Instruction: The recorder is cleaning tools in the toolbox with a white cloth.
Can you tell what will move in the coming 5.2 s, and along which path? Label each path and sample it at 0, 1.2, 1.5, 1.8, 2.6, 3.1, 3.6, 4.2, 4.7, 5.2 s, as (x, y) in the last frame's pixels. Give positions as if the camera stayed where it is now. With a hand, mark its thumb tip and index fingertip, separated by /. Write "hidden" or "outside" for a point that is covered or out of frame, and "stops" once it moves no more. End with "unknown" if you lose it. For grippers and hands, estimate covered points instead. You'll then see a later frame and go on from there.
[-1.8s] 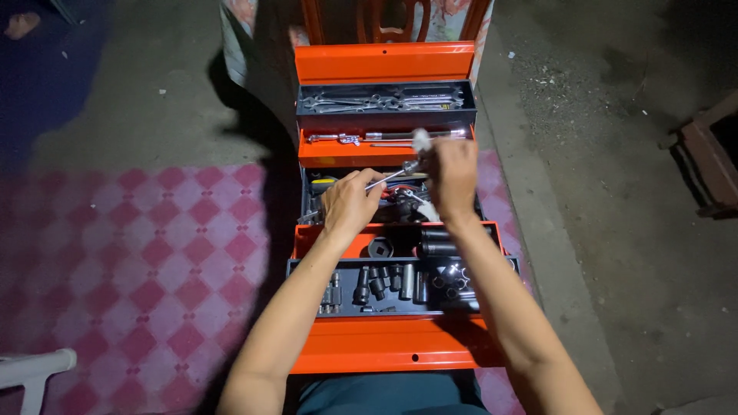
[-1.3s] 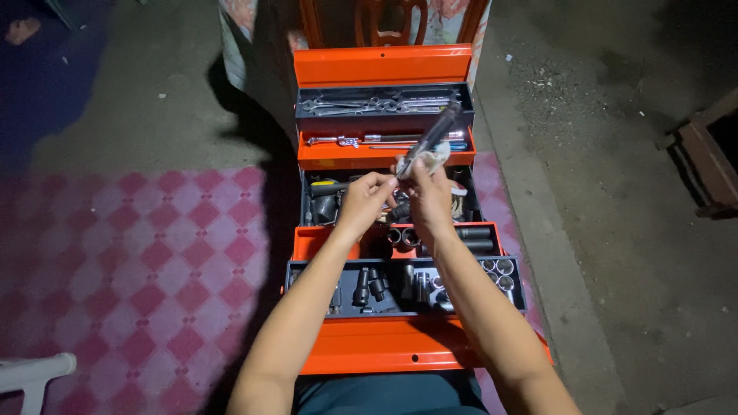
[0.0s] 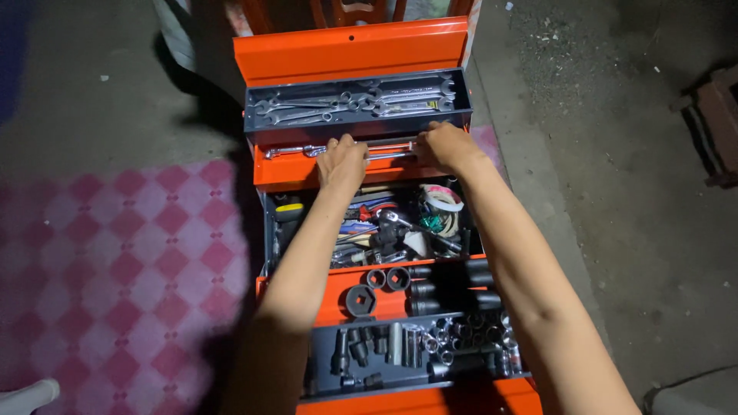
white cloth: hidden hidden hidden (419, 171) (409, 194) (415, 190) (406, 205) (412, 189) hidden hidden
long screwdriver with dark handle: hidden hidden hidden hidden hidden hidden hidden (357, 206) (371, 214) (366, 187)
chrome-headed ratchet wrench: (415, 227) (415, 227) (415, 227) (415, 227) (415, 227) (415, 227) (405, 218) (414, 192) (430, 193) hidden
left hand: (365, 160)/(364, 154) (367, 174)/(366, 170) (370, 163)/(365, 160) (337, 165)/(333, 162) (324, 206)/(326, 198) (352, 229)/(346, 228) (346, 227)/(349, 224) (369, 230)/(367, 219) (362, 222)/(363, 212) (359, 196)/(358, 188)
right hand: (418, 147)/(420, 144) (414, 167)/(420, 162) (413, 158)/(420, 151) (420, 174)/(419, 169) (406, 205)/(409, 190) (412, 201)/(411, 190) (396, 215)/(406, 199) (406, 192)/(415, 183) (431, 191)/(433, 171) (391, 226)/(390, 213)

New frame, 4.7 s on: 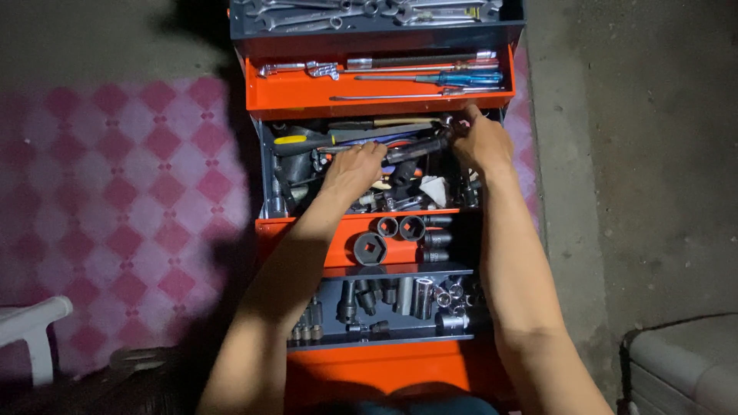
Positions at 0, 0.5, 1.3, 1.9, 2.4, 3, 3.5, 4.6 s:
white cloth: hidden hidden hidden (540, 97) (500, 114) (365, 247) (461, 79) (443, 33)
long screwdriver with dark handle: (386, 156) (386, 125) (358, 149) (423, 134) (449, 115) (422, 141) (459, 99) (425, 142)
left hand: (375, 164)/(376, 153) (376, 136)/(376, 125) (383, 147)/(379, 138) (419, 155)/(424, 123) (415, 156)/(416, 115) (367, 135)/(423, 113) (425, 168)/(426, 116) (406, 178)/(391, 159)
right hand: (458, 134)/(463, 109) (408, 172)/(408, 156) (411, 125)/(415, 114) (572, 83)/(524, 49) (454, 102)/(466, 81) (348, 256)/(339, 215) (458, 107)/(488, 47) (466, 41)/(449, 36)

